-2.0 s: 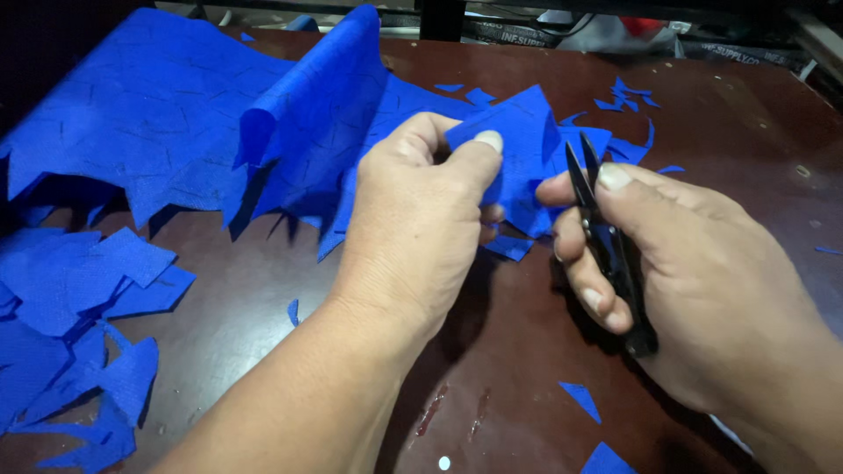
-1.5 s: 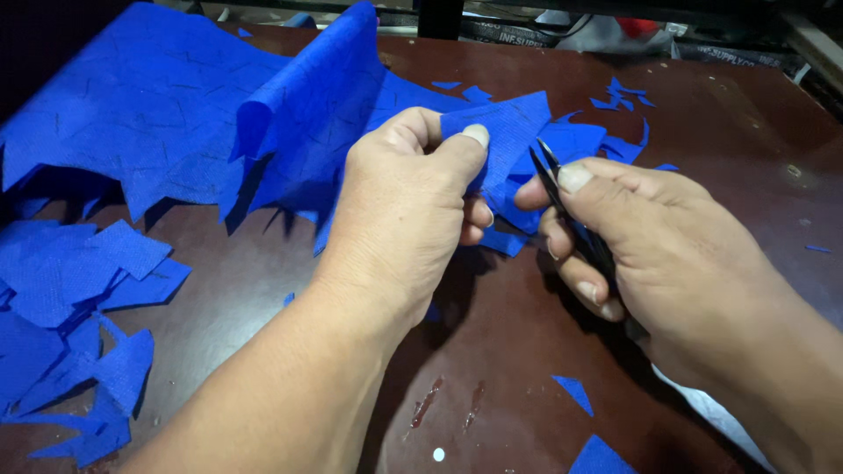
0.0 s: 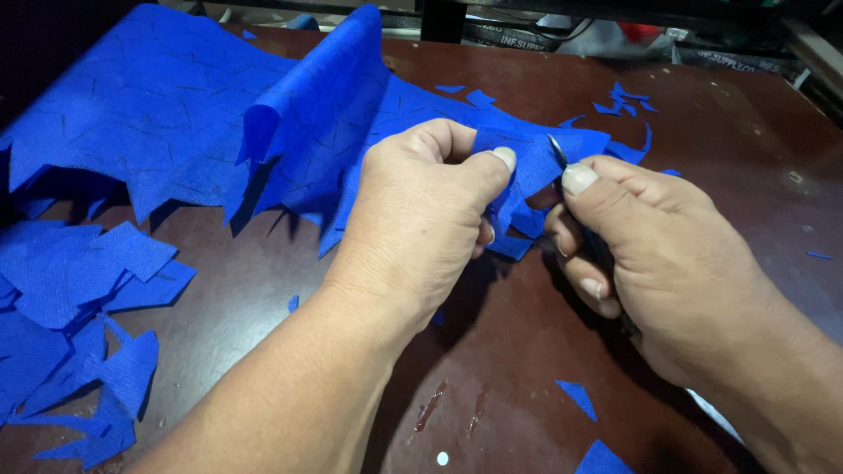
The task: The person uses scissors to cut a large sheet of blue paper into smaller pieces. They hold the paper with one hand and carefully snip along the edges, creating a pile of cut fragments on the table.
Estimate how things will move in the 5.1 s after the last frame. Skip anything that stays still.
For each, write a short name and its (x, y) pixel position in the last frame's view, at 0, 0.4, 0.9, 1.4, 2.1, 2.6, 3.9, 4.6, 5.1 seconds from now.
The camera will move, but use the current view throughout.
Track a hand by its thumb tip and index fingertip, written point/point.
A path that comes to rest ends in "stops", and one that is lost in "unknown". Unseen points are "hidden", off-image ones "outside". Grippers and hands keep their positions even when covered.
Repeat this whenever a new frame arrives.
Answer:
black thread snips: (587, 226) (591, 232) (614, 196) (595, 230) (583, 232) (580, 234) (585, 233) (610, 200) (583, 238)
small blue cut piece: (520, 165) (524, 168) (537, 149) (511, 140) (513, 149) (516, 151) (536, 170) (545, 167) (513, 149)
left hand: (508, 155)/(484, 182) (512, 156)/(495, 186) (555, 164)/(499, 191) (493, 142)/(470, 171) (502, 151)/(482, 181) (509, 154)/(485, 187) (530, 174)/(510, 193) (532, 190)/(520, 153) (500, 143)/(472, 183)
right hand: (567, 172)/(564, 236) (569, 167)/(577, 229) (556, 167)/(589, 156) (596, 170)/(551, 175) (564, 171)/(559, 221) (563, 171)/(556, 229) (567, 162)/(563, 224) (557, 187)/(578, 180) (568, 172)/(542, 231)

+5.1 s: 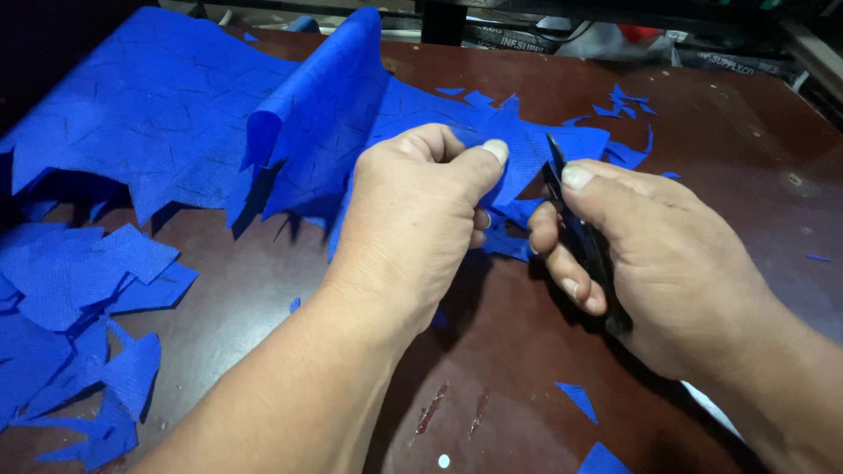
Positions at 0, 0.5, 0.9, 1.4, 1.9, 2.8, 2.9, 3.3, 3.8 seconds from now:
black thread snips: (584, 240) (575, 236) (572, 240) (575, 239) (580, 238) (614, 228) (613, 224) (613, 205) (608, 209)
small blue cut piece: (514, 151) (512, 151) (515, 155) (529, 165) (533, 170) (520, 167) (525, 175) (541, 159) (535, 148)
left hand: (500, 145)/(473, 185) (504, 146)/(470, 187) (508, 148)/(471, 189) (525, 160)/(484, 194) (531, 168)/(493, 200) (498, 191)/(520, 164) (506, 199)/(509, 143) (543, 184)/(512, 192) (521, 155)/(500, 175)
right hand: (568, 174)/(542, 233) (556, 175)/(528, 209) (551, 180)/(530, 215) (553, 173)/(554, 230) (558, 172)/(565, 223) (586, 165)/(562, 162) (577, 164)/(560, 154) (565, 158)/(584, 145) (564, 163)/(577, 160)

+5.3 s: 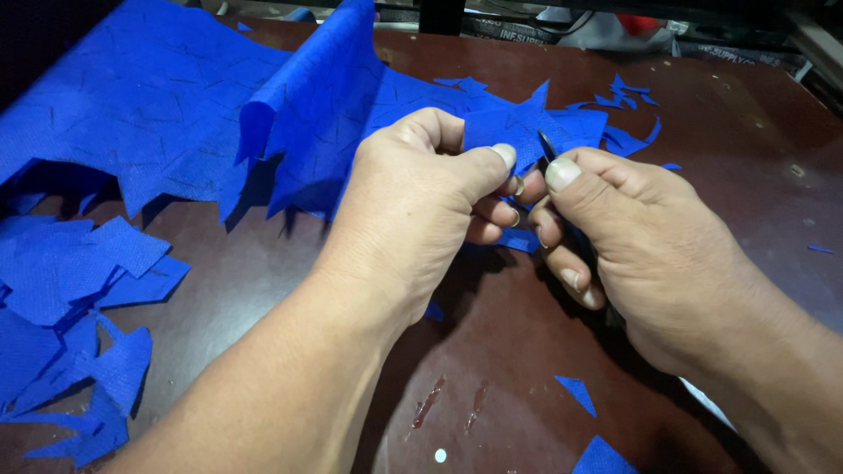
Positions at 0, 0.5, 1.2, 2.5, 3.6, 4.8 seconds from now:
small blue cut piece: (511, 134) (509, 133) (509, 133) (494, 131) (501, 138) (495, 141)
left hand: (512, 150)/(473, 161) (507, 153)/(475, 163) (503, 154)/(484, 164) (478, 157)/(480, 150) (492, 142)/(477, 137) (484, 117)/(472, 131)
right hand: (552, 165)/(524, 197) (550, 168)/(520, 200) (547, 173)/(522, 201) (557, 175)/(517, 207) (533, 175)/(505, 217) (541, 175)/(513, 214)

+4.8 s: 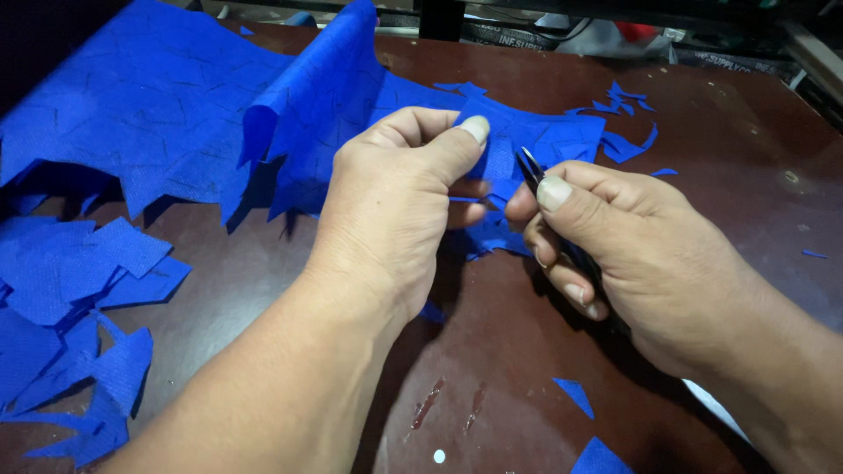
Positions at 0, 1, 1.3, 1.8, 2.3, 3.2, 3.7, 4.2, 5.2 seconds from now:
black thread snips: (569, 245) (566, 246) (563, 244) (576, 241) (558, 239) (549, 236) (551, 237) (597, 228) (694, 187)
small blue cut piece: (495, 145) (505, 145) (509, 151) (505, 141) (505, 150) (510, 158) (512, 161) (476, 144) hidden
left hand: (485, 122)/(473, 136) (487, 148)/(474, 137) (503, 150)/(495, 153) (493, 148)/(472, 137) (496, 141)/(489, 142) (507, 156)/(498, 155) (521, 161)/(506, 165) (479, 138)/(484, 131) (472, 139)/(495, 121)
right hand: (540, 179)/(513, 217) (541, 178)/(505, 214) (540, 176)/(510, 209) (551, 162)/(529, 182) (529, 170)/(523, 207) (528, 174)/(527, 209) (529, 171)/(540, 208) (594, 140)/(553, 169) (636, 164)/(660, 151)

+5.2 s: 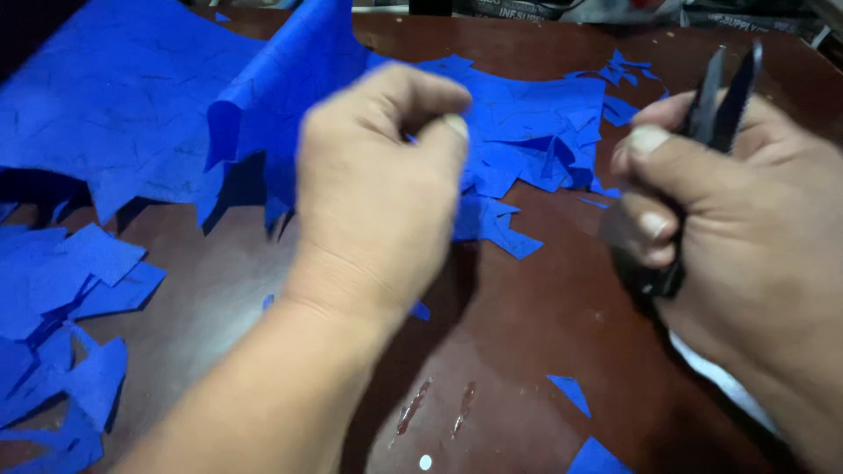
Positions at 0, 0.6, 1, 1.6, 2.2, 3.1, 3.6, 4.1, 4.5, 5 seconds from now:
black thread snips: (695, 165) (690, 159) (696, 162) (690, 159) (656, 155) (708, 148) (658, 98) (729, 33) (707, 41) (660, 83)
large blue sheet: (257, 116) (257, 116) (257, 116) (257, 116) (257, 116) (257, 116) (292, 118) (313, 104) (297, 123) (293, 128)
left hand: (448, 123)/(473, 102) (466, 159)/(454, 172) (463, 177)/(459, 189) (476, 138)/(456, 149) (263, 239)/(288, 204) (460, 245)/(444, 202) (530, 208)/(510, 213) (567, 185)/(509, 181) (644, 53)/(584, 165) (509, 125)/(486, 129)
right hand: (631, 142)/(657, 126) (634, 153)/(651, 137) (633, 155)/(651, 136) (628, 157)/(640, 141) (598, 169)/(601, 157) (665, 140)/(640, 119) (603, 101)/(601, 89) (669, 32)/(652, 18) (641, 48)/outside (621, 88)/(557, 63)

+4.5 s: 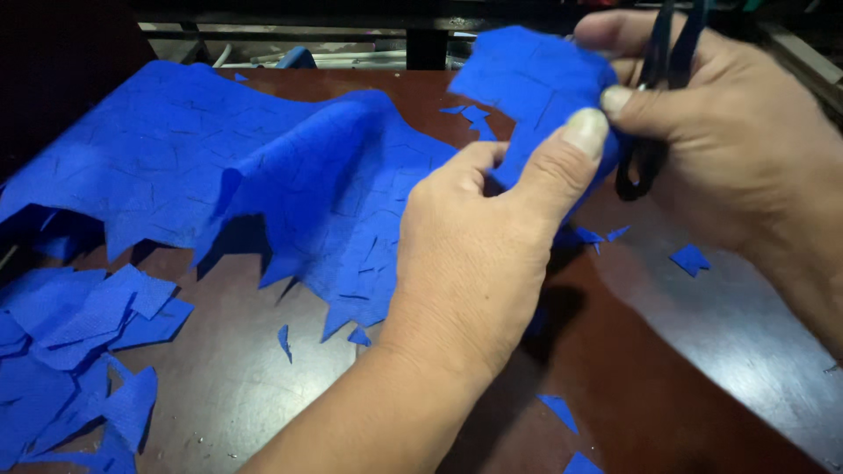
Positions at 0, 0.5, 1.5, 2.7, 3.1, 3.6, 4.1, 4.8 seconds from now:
black thread snips: (656, 99) (619, 133) (678, 216) (616, 269) (693, 233) (807, 276) hidden hidden
large blue sheet: (316, 178) (310, 179) (306, 174) (303, 173) (342, 183) (385, 176) (396, 174) (401, 169)
left hand: (591, 121)/(555, 205) (493, 170)/(473, 174) (472, 139)/(439, 151) (454, 150)/(448, 147) (616, 284)/(599, 174) (540, 299)/(520, 287) (541, 298)/(517, 285) (542, 292)/(529, 274)
right hand: (603, 105)/(588, 34) (588, 137)/(533, 117) (636, 185)/(618, 205) (580, 155)/(547, 199) (670, 121)/(635, 209) (768, 175)/(769, 158) (715, 235)/(702, 228) (595, 267)/(582, 273)

